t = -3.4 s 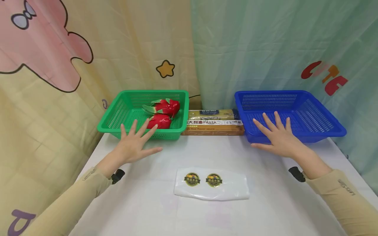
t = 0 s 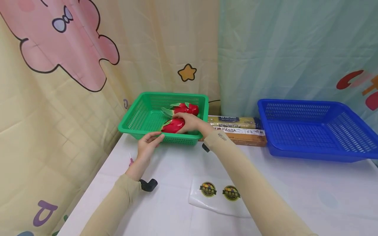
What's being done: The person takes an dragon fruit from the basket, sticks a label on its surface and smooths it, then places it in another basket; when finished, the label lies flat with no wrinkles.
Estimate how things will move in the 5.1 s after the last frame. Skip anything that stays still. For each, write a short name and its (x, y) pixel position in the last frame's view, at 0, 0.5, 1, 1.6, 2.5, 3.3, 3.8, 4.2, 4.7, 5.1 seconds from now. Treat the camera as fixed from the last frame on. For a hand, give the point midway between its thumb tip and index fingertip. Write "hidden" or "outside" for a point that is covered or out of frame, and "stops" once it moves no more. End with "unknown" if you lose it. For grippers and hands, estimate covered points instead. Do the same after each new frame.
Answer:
red dragon fruit: (174, 125) (174, 126) (177, 125) (191, 117) (233, 153) (232, 162) stops
left hand: (160, 134) (160, 134) (160, 134) (160, 134) (204, 146) (208, 162) (209, 164) (206, 165) stops
right hand: (172, 125) (173, 126) (175, 124) (193, 115) (238, 152) (236, 163) stops

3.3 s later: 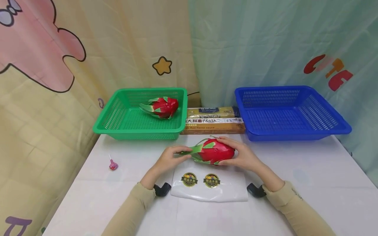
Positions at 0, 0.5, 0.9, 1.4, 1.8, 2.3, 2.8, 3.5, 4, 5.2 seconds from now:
round gold and black label: (189, 180) (189, 180) (189, 180) (189, 180) (189, 180) (189, 180) (189, 180) (196, 183) (206, 185) (210, 189)
round gold and black label: (211, 180) (211, 180) (211, 180) (211, 180) (211, 180) (211, 180) (211, 180) (216, 184) (230, 183) (226, 186)
white plastic backing sheet: (210, 186) (210, 186) (210, 186) (210, 186) (210, 186) (210, 186) (210, 186) (211, 192) (216, 194) (219, 195)
left hand: (190, 154) (191, 156) (188, 157) (188, 159) (188, 159) (185, 165) (185, 175) (193, 183) (202, 187) (203, 182)
right hand: (217, 152) (218, 152) (219, 151) (217, 152) (218, 152) (227, 152) (231, 165) (217, 186) (212, 183) (213, 184)

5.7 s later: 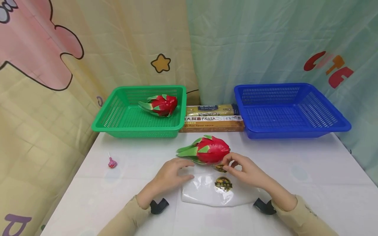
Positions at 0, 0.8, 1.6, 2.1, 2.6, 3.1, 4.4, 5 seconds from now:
round gold and black label: (221, 168) (214, 156) (214, 155) stops
left hand: (193, 171) (210, 154) (209, 151) (209, 150) (206, 146) (208, 150) stops
right hand: (222, 168) (214, 153) (213, 148) (212, 146) (214, 142) (214, 144) (215, 148) (214, 148)

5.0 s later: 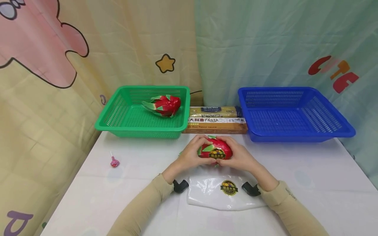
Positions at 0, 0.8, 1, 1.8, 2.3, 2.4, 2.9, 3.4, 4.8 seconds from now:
red dragon fruit: (213, 149) (213, 150) (213, 150) (212, 152) (213, 152) (213, 152) (213, 152) (217, 153) (282, 109)
round gold and black label: (217, 154) (216, 154) (216, 154) (216, 156) (217, 157) (217, 157) (218, 158) (220, 159) (287, 109)
left hand: (213, 154) (212, 152) (211, 150) (210, 149) (211, 149) (212, 149) (211, 152) (210, 153) (253, 130)
right hand: (216, 150) (217, 147) (217, 147) (217, 145) (215, 150) (215, 150) (217, 151) (221, 152) (293, 104)

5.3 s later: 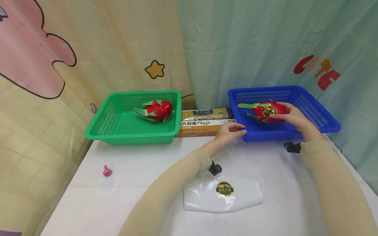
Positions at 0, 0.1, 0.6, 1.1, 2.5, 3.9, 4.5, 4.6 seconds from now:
red dragon fruit: (267, 112) (266, 114) (263, 118) stops
red dragon fruit: (157, 111) (157, 111) (157, 111) (157, 111) (157, 111) (159, 111) (167, 94) (172, 95)
round gold and black label: (269, 111) (268, 114) (265, 118) stops
left hand: (245, 130) (245, 130) (245, 130) (244, 129) (151, 84) (155, 100) (158, 81) (163, 79)
right hand: (274, 107) (272, 109) (270, 113) (269, 110) (179, 128) (177, 131) (191, 112) (197, 105)

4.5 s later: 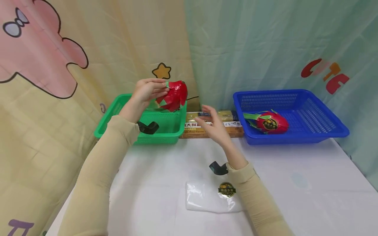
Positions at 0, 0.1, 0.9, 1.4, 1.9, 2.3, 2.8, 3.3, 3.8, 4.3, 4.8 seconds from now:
red dragon fruit: (172, 96) (178, 97) (218, 148) (215, 152) (211, 151) stops
round gold and black label: (227, 189) (227, 189) (227, 189) (227, 189) (227, 189) (227, 189) (227, 189) (220, 190) (217, 190) (215, 181) (216, 184)
white plastic backing sheet: (221, 196) (221, 196) (221, 196) (221, 196) (221, 196) (221, 196) (221, 196) (217, 197) (214, 196) (211, 189) (211, 191)
left hand: (164, 83) (169, 82) (210, 146) (207, 153) (205, 152) (201, 151) (212, 177) (213, 185) (207, 186) (205, 178) (211, 182)
right hand: (196, 114) (202, 107) (228, 139) (223, 144) (223, 148) (226, 148) (234, 179) (224, 185) (220, 184) (217, 181) (218, 180)

